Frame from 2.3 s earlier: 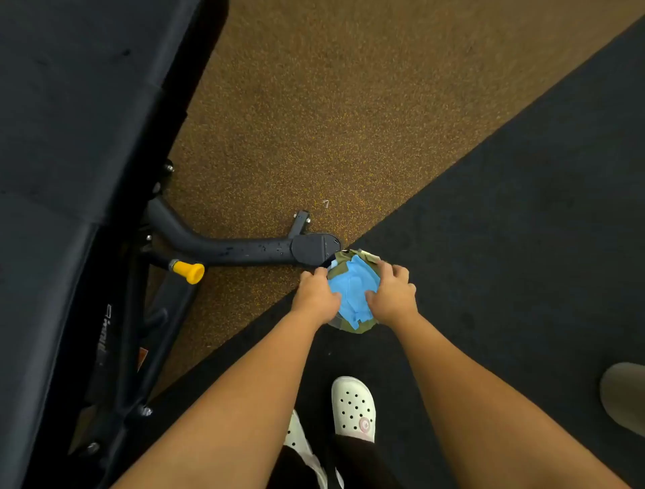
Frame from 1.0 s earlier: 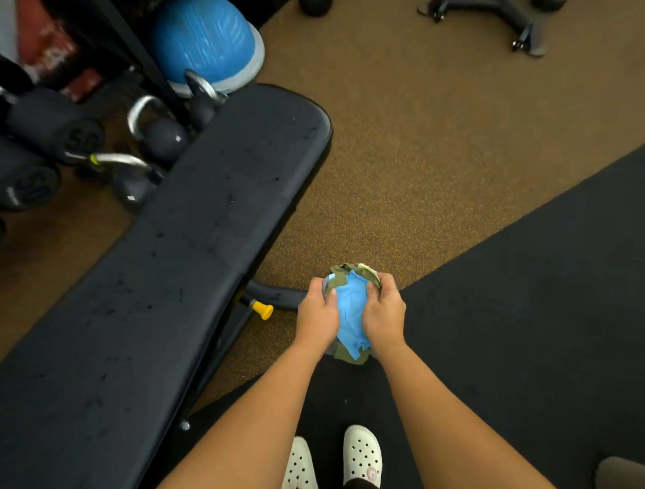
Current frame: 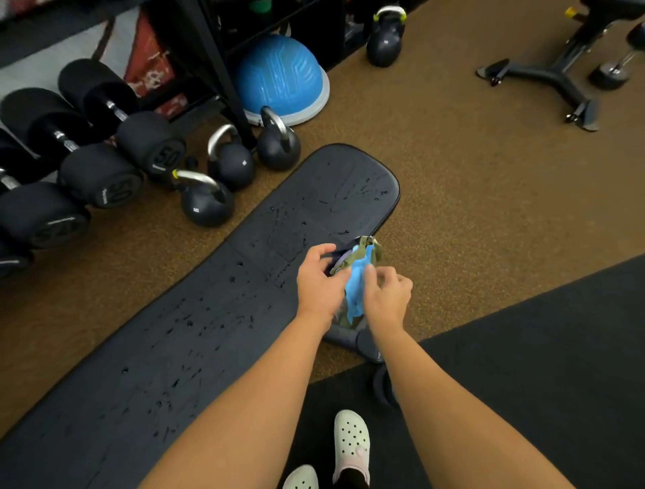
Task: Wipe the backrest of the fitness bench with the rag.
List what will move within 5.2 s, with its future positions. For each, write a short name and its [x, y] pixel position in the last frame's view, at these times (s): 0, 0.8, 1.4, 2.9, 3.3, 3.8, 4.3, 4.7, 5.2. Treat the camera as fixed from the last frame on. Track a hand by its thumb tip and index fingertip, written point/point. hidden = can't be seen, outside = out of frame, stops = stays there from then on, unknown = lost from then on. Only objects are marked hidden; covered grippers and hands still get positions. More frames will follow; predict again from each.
green and blue rag: [356, 279] [375, 197] [352, 222] [363, 189] [368, 189] [359, 197] [350, 206] [362, 195] [356, 187]
left hand: [348, 269]/[337, 246] [324, 233]/[330, 222] [307, 247]/[293, 227] [308, 237]/[292, 218] [308, 237]/[292, 218] [307, 232]/[292, 219] [307, 227]/[290, 213] stops
right hand: [367, 266]/[369, 273] [355, 204]/[371, 194] [333, 227]/[347, 213] [340, 188]/[363, 169] [347, 189]/[373, 174] [335, 192]/[348, 172] [327, 210]/[330, 190] [337, 195]/[350, 177] [332, 189]/[341, 168]

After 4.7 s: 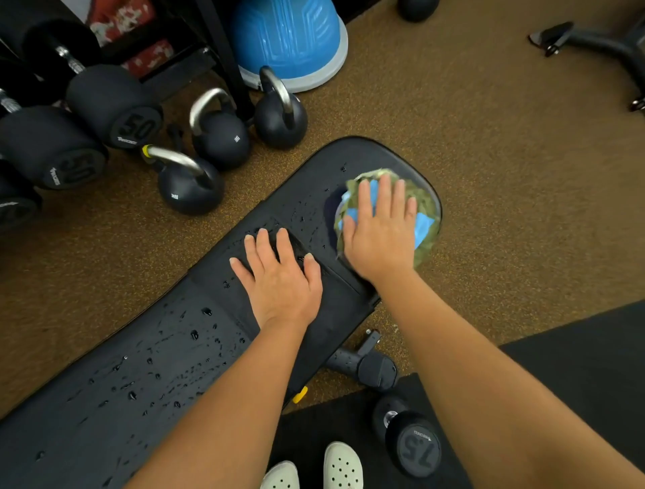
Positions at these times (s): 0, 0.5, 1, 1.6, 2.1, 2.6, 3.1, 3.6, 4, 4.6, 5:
green and blue rag: [387, 219] [379, 207] [376, 199] [393, 192] [390, 181] [351, 196] [355, 219] [353, 211] [334, 208] [352, 197] [337, 208]
left hand: [304, 256]/[279, 233] [304, 256]/[278, 235] [303, 258]/[278, 236] [303, 257]/[279, 236] [303, 253]/[276, 223] [290, 248]/[266, 216] [290, 249]/[263, 213] [290, 248]/[264, 214] [291, 249]/[264, 217] stops
right hand: [351, 217]/[371, 189] [344, 208]/[359, 176] [343, 204]/[353, 174] [361, 189]/[380, 164] [357, 170]/[384, 145] [316, 199]/[329, 165] [323, 226]/[329, 197] [321, 218]/[330, 186] [305, 218]/[303, 192] [322, 208]/[315, 184] [307, 222]/[297, 199]

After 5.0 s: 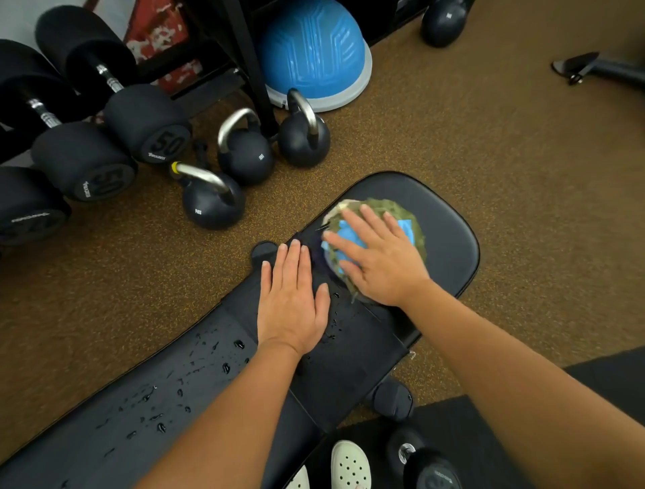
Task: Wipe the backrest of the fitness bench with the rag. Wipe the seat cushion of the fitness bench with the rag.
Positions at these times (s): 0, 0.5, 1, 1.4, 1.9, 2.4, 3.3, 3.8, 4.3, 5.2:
green and blue rag: [374, 244] [414, 250] [418, 251] [439, 257] [445, 249] [441, 246] [394, 206] [366, 208] [367, 220] [369, 245]
right hand: [344, 258]/[333, 233] [379, 251]/[386, 223] [383, 245]/[399, 218] [413, 252]/[433, 226] [434, 251]/[469, 235] [444, 227]/[480, 224] [364, 200]/[371, 172] [331, 210]/[336, 201] [336, 221]/[333, 198] [349, 240]/[341, 223]

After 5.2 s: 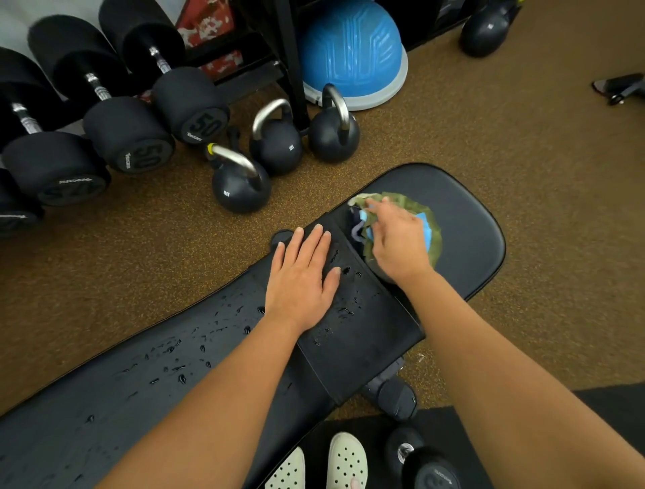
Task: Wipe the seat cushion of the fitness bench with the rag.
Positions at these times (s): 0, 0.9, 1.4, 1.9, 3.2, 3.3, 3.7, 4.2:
green and blue rag: [396, 230] [307, 218] [303, 266] [300, 256] [303, 253] [307, 256] [306, 248] [308, 264]
left hand: [336, 266]/[325, 230] [288, 245]/[295, 225] [321, 266]/[320, 237] [328, 257]/[320, 222] [327, 260]/[322, 223] [336, 268]/[328, 232] [326, 257]/[320, 218] [344, 280]/[338, 240]
right hand: [377, 223]/[371, 207] [357, 257]/[343, 243] [341, 315]/[356, 285] [341, 315]/[357, 282] [334, 309]/[358, 277] [334, 308]/[360, 275] [333, 307]/[361, 273] [333, 323]/[377, 294]

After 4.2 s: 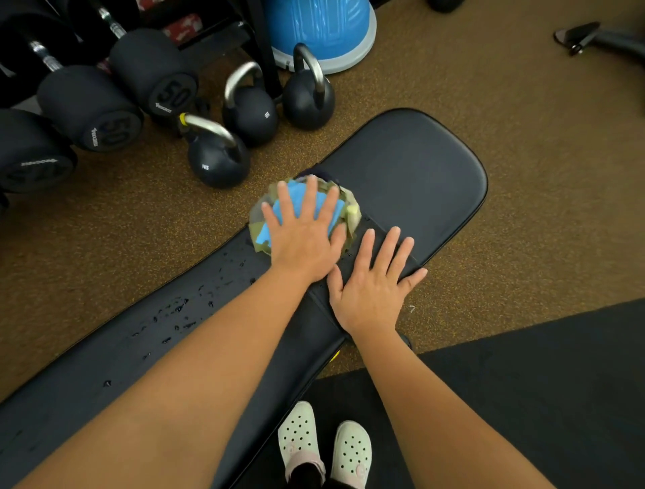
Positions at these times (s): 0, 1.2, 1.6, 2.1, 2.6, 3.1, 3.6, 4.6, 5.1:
green and blue rag: [304, 214] [300, 223] [318, 234] [294, 221] [280, 216] [265, 243] [261, 253] [255, 257] [267, 257]
left hand: [341, 225]/[331, 188] [332, 228]/[325, 190] [341, 254]/[352, 217] [321, 234]/[326, 197] [305, 218]/[297, 182] [299, 245]/[288, 209] [289, 267]/[279, 229] [286, 269]/[267, 234] [300, 266]/[282, 228]
right hand: [335, 266]/[373, 236] [322, 278]/[379, 238] [321, 282]/[387, 239] [320, 286]/[389, 244] [322, 282]/[387, 242] [324, 262]/[386, 241] [329, 259]/[383, 235] stops

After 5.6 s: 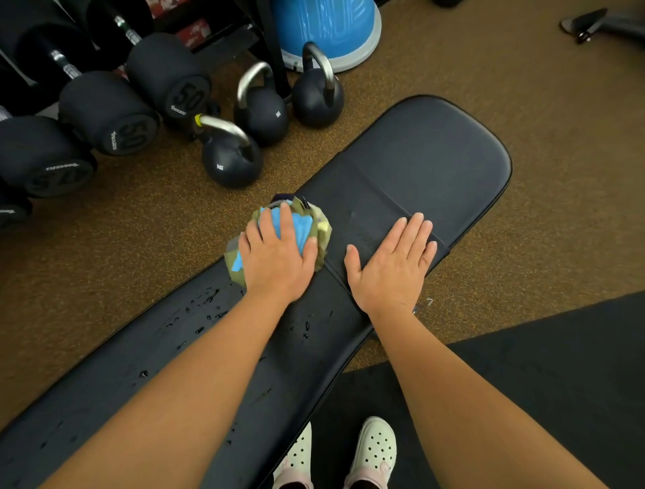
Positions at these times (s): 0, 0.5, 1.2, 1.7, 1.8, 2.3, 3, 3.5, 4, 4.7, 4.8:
green and blue rag: [279, 238] [294, 225] [286, 229] [331, 257] [334, 260] [369, 252] [372, 248] [395, 245] [388, 245] [387, 271] [386, 269]
left hand: [307, 238]/[277, 211] [325, 235]/[315, 197] [316, 229]/[304, 197] [327, 261]/[340, 225] [340, 265]/[348, 228] [266, 270]/[249, 244] [257, 277]/[232, 252] stops
right hand: [354, 244]/[408, 220] [354, 244]/[407, 219] [355, 244]/[407, 219] [376, 232]/[392, 217] [357, 234]/[366, 215] [357, 251]/[373, 219] [339, 243]/[369, 214] [366, 235]/[405, 217] [361, 240]/[394, 223] [361, 257]/[406, 242] [353, 256]/[393, 232]

